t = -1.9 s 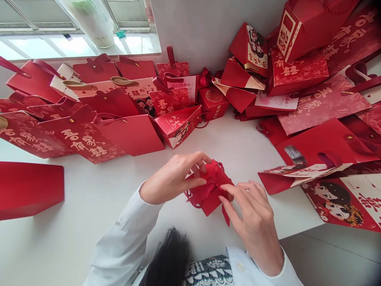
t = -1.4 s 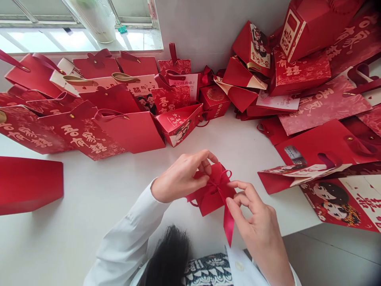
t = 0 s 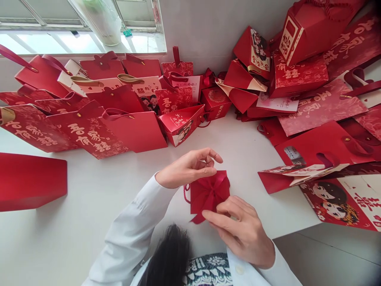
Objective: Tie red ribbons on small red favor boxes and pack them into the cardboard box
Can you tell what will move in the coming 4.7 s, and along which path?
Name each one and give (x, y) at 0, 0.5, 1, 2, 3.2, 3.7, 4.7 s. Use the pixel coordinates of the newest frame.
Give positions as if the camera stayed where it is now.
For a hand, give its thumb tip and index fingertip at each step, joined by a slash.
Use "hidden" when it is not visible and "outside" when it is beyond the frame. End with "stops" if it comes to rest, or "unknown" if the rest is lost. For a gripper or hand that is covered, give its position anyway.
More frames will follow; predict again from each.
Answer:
small red favor box with ribbon bow: (209, 192) (210, 195) (210, 195) (208, 201) (206, 201) (207, 202) (205, 198)
left hand: (219, 171)/(223, 165) (216, 171)/(219, 162) (211, 178)/(216, 169) (208, 175)/(215, 172) (212, 174)/(215, 166) (188, 205)/(185, 189) (194, 250)/(187, 250)
right hand: (220, 218)/(207, 215) (226, 179)/(217, 179) (233, 194)/(226, 194) (232, 203)/(222, 197) (212, 205)/(212, 201) (203, 194)/(204, 186) (201, 178)/(206, 184)

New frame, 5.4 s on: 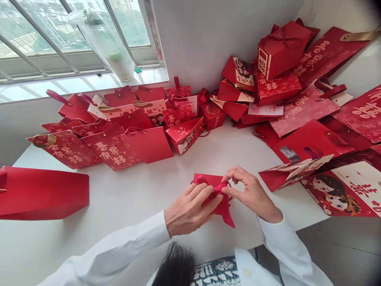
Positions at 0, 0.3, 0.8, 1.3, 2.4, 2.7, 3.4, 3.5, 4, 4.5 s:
left hand: (215, 208)/(223, 196) (212, 213)/(218, 199) (203, 213)/(213, 196) (207, 188)/(203, 188) (206, 183)/(193, 190) (205, 183)/(193, 189) (211, 187)/(193, 190) (211, 188)/(193, 190) (193, 172)/(193, 169) (183, 211)/(197, 179)
right hand: (223, 185)/(225, 185) (223, 178)/(228, 184) (225, 176)/(227, 181) (221, 185)/(220, 176) (220, 183)/(233, 193) (220, 183)/(233, 194) (217, 186)/(233, 193) (217, 187)/(232, 194) (242, 181)/(240, 176) (226, 189)/(225, 186)

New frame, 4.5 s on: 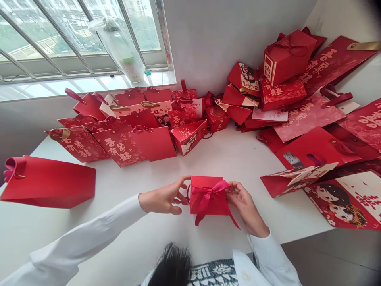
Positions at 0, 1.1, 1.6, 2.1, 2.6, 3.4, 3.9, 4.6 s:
left hand: (182, 209)/(198, 179) (215, 176)/(199, 186) (211, 181)/(195, 183) (208, 182)/(198, 184) (194, 186)/(201, 182) (187, 179)/(191, 185) (188, 178)/(193, 182) (192, 180)/(197, 181)
right hand: (226, 190)/(224, 187) (208, 206)/(200, 203) (209, 204)/(199, 200) (210, 205)/(200, 200) (210, 205)/(199, 201) (210, 205)/(199, 201) (228, 183)/(225, 178) (216, 179)/(216, 181)

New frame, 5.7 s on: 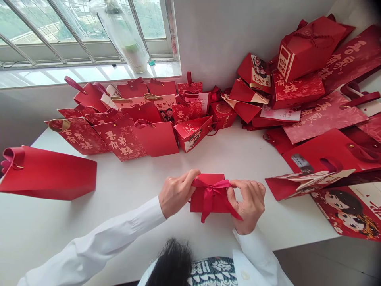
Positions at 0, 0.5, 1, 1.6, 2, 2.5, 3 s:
left hand: (191, 179)/(197, 178) (188, 181)/(201, 176) (184, 181)/(194, 182) (180, 183)/(192, 183) (185, 181)/(194, 178) (189, 181)/(195, 176) (205, 202)/(210, 185)
right hand: (235, 184)/(230, 186) (233, 186)/(229, 187) (239, 199)/(239, 193) (240, 215)/(224, 214) (235, 194)/(235, 186) (228, 177)/(226, 174) (243, 182)/(238, 181)

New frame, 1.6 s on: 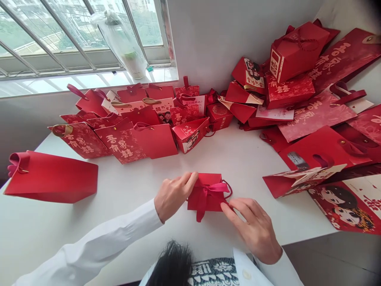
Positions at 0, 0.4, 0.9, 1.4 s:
left hand: (178, 183)/(191, 182) (183, 180)/(192, 178) (187, 181)/(193, 176) (202, 199)/(207, 183)
right hand: (236, 212)/(221, 211) (231, 191)/(231, 183) (225, 176)/(223, 172) (239, 180)/(235, 179)

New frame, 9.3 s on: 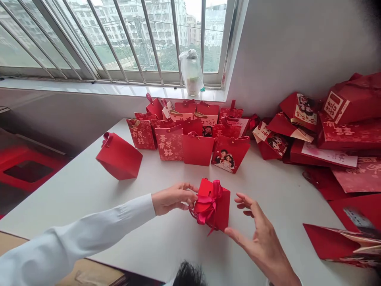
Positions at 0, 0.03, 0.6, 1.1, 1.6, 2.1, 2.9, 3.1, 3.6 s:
small red favor box with ribbon bow: (213, 206) (213, 206) (217, 196) (221, 199) (219, 197) (216, 195) (221, 196) (221, 197) (218, 201)
left hand: (201, 199)/(198, 192) (201, 200)/(198, 193) (194, 194)/(186, 199) (224, 189)/(219, 190) (223, 188)/(218, 191) (210, 181)/(212, 185) (221, 182)/(219, 188) (220, 181)/(217, 187) (223, 186)/(219, 189)
right hand: (229, 219)/(237, 194) (229, 221)/(235, 195) (249, 216)/(249, 212) (237, 212)/(227, 210) (237, 213)/(230, 211) (238, 202)/(231, 192) (231, 188)/(227, 186) (228, 193)/(226, 184) (226, 208)/(232, 187)

